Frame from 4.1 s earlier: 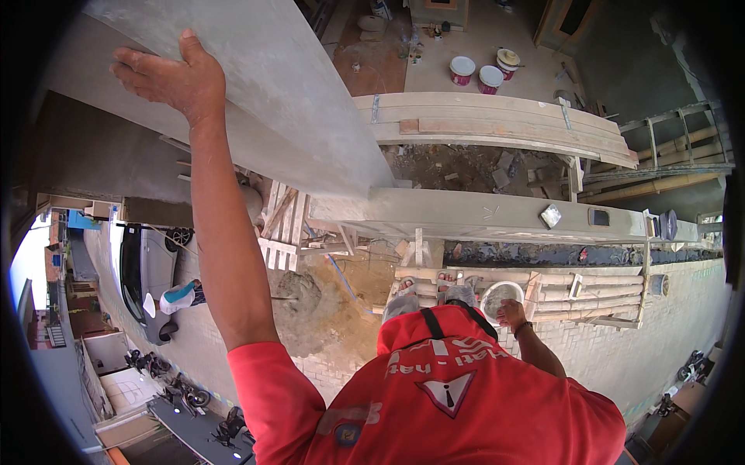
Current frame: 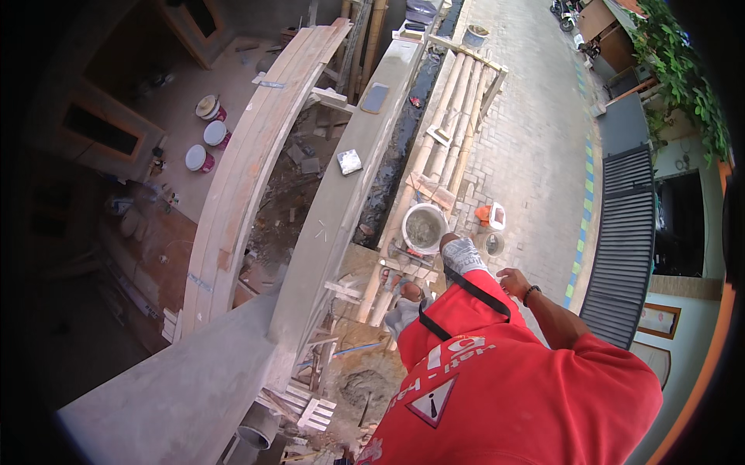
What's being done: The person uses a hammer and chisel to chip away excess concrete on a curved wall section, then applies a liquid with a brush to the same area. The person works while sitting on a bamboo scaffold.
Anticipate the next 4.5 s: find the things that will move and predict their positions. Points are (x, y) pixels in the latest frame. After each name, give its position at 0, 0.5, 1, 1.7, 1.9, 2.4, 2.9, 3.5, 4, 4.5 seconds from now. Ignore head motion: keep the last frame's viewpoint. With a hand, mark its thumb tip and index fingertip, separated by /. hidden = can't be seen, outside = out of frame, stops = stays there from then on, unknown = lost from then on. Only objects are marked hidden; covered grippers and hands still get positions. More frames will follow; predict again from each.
right hand: (503, 282)/(496, 276) (513, 257)/(512, 257) (499, 181)/(493, 181) (534, 204)/(530, 206) (530, 187)/(525, 190) (517, 134)/(512, 137) (557, 165)/(554, 171) (532, 71)/(528, 76) (562, 103)/(559, 106) (546, 62)/(543, 66)

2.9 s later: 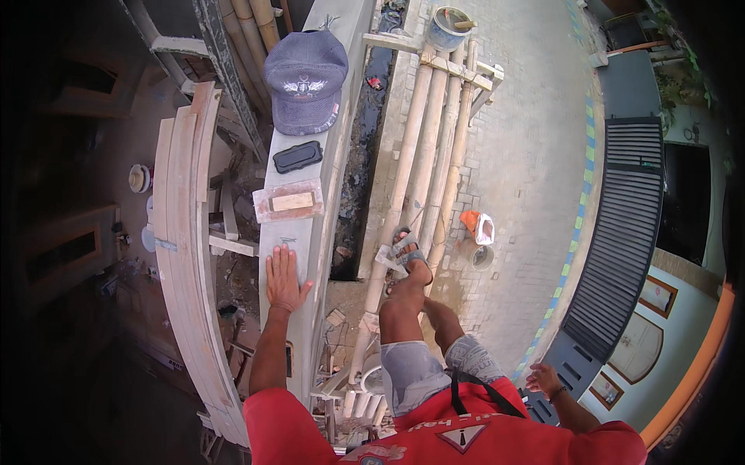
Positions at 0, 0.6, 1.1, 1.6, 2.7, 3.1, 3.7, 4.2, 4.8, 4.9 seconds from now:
left hand: (311, 281)/(289, 251) (315, 289)/(293, 262) (317, 286)/(294, 257) (440, 237)/(427, 233) outside outside outside outside outside outside
right hand: (533, 374)/(530, 369) (562, 212)/(551, 209) (592, 246)/(586, 243) (590, 142)/(582, 142) (584, 121)/(577, 123) (563, 88)/(554, 93) (543, 83)/(535, 87) (484, 45)/(478, 48) (475, 34)/(474, 35) (477, 36)/(477, 37)

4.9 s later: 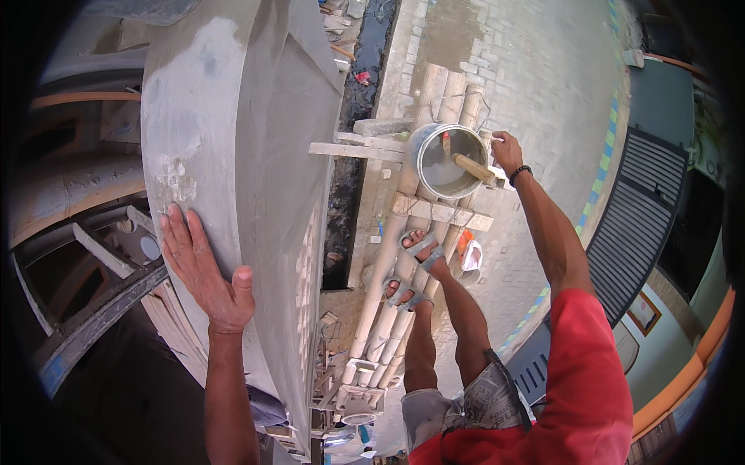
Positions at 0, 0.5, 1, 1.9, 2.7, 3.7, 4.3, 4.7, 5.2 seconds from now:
blue and white water bucket: (449, 159) (447, 160) (448, 159) (456, 233) outside outside (445, 452) (471, 444) (491, 446)
large brush with thick wooden handle: (473, 167) (473, 167) (470, 168) (476, 237) outside outside (445, 449) (479, 440) (502, 439)
small brush with red-tipped handle: (446, 142) (446, 142) (442, 142) (440, 223) hidden hidden (447, 450) hidden hidden
right hand: (494, 141)/(495, 133) (481, 143)/(478, 147) (489, 147)/(483, 145) (486, 214)/(482, 198) (450, 443)/(435, 434) (466, 393)/(454, 378) (455, 339)/(445, 330) (392, 352)/(385, 336) (340, 376)/(331, 363)

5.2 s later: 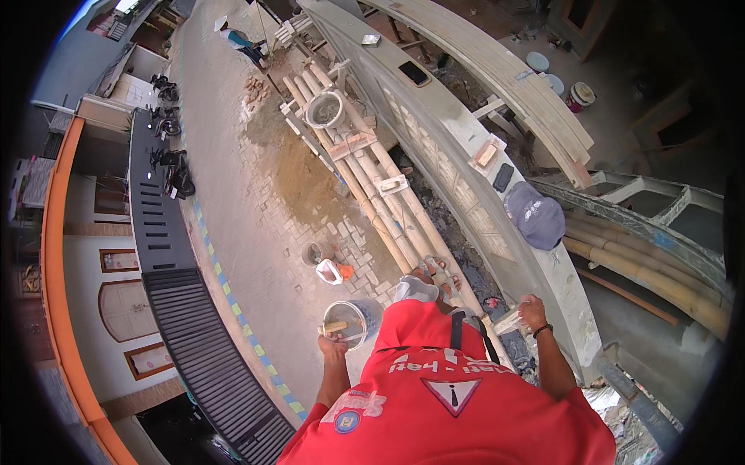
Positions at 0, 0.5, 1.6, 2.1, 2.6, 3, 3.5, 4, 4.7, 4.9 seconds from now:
blue and white water bucket: (350, 323) (358, 334) (341, 308) (342, 301) (339, 304) (331, 301) (314, 274) (297, 210) (278, 176) (264, 172)
large brush with thick wooden handle: (334, 327) (343, 340) (323, 317) (324, 310) (322, 315) (314, 311) (296, 284) (278, 215) (261, 179) (246, 176)
left hand: (319, 330)/(325, 333) (329, 352)/(337, 351) (307, 344)/(319, 340) (309, 337)/(319, 334) (306, 338)/(318, 334) (297, 336)/(308, 331) (275, 302)/(286, 297) (256, 236)/(267, 232) (240, 194)/(248, 193) (223, 190)/(232, 188)
right hand: (521, 305)/(521, 299) (493, 282)/(493, 273) (455, 142)/(459, 125) (448, 135)/(441, 117) unknown

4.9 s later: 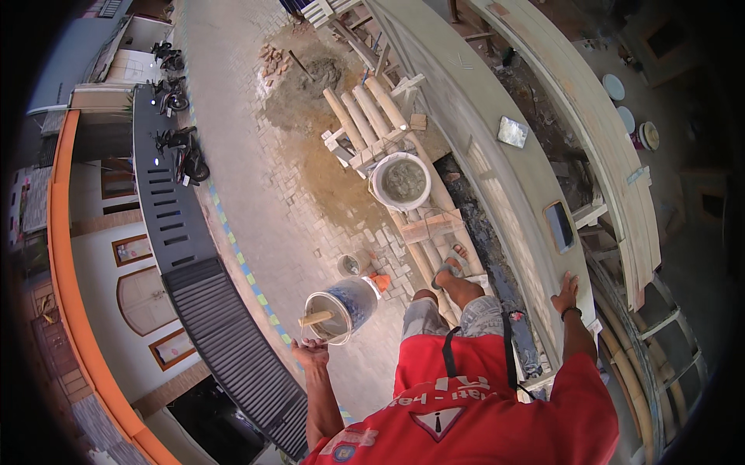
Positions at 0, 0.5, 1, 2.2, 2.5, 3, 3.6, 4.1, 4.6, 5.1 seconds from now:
blue and white water bucket: (339, 310) (300, 295) (291, 231) (315, 93) (313, 79) (306, 64) (320, 55) (341, 54) (370, 83) (389, 72)
large brush with thick wooden handle: (315, 317) (278, 302) (278, 237) (301, 89) (304, 74) (298, 57) (315, 48) (335, 52) (377, 76) (401, 70)
small brush with red-tipped handle: hidden hidden hidden (319, 99) (317, 87) (307, 72) (321, 64) (337, 65) hidden hidden
left hand: (291, 341)/(304, 342) (246, 309)/(256, 310) (243, 238)/(251, 234) (291, 98)/(295, 100) (295, 85)/(297, 87) (283, 66)/(284, 70) (298, 57)/(298, 62) (327, 56)/(326, 64) (368, 89)/(367, 91) (388, 79)/(387, 83)
right hand: (553, 298)/(568, 269) (549, 291)/(562, 265) (555, 304)/(571, 284) (437, 67)/(451, 50) (436, 68)/(449, 50) (430, 69)/(444, 50) (425, 68)/(439, 49) unknown

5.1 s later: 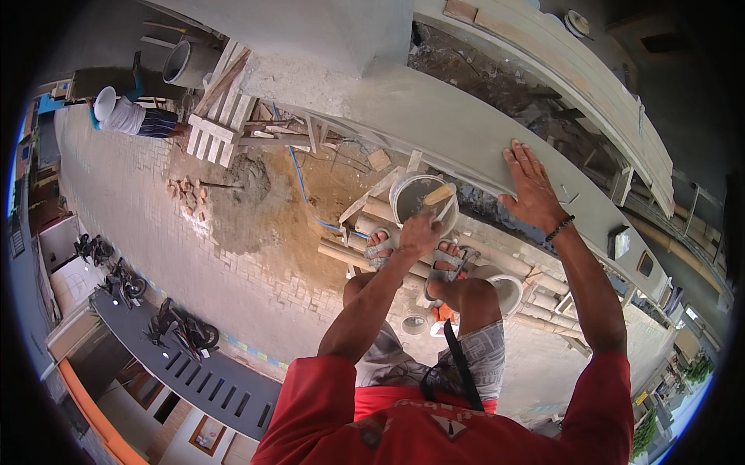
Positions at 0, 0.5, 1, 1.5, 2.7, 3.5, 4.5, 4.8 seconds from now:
blue and white water bucket: (424, 206) (417, 193) (415, 186) (413, 182) (403, 175) (407, 173) (404, 174) (408, 169)
large brush with thick wooden handle: (439, 194) (434, 189) (427, 183) (426, 179) (424, 178) (428, 178) (423, 181) hidden
left hand: (438, 223)/(432, 222) (425, 207)/(419, 206) (414, 196)/(405, 195) (405, 198)/(400, 194) (382, 170)/(377, 157) (387, 178)/(387, 167) (384, 175)/(384, 163) (384, 173)/(382, 161)
right hand: (504, 194)/(507, 152) (443, 210)/(449, 194) (437, 193)/(437, 181) (432, 196)/(436, 172) (431, 182)/(435, 169) (434, 181)/(440, 171) (422, 184)/(427, 174) (397, 177)/(397, 173)

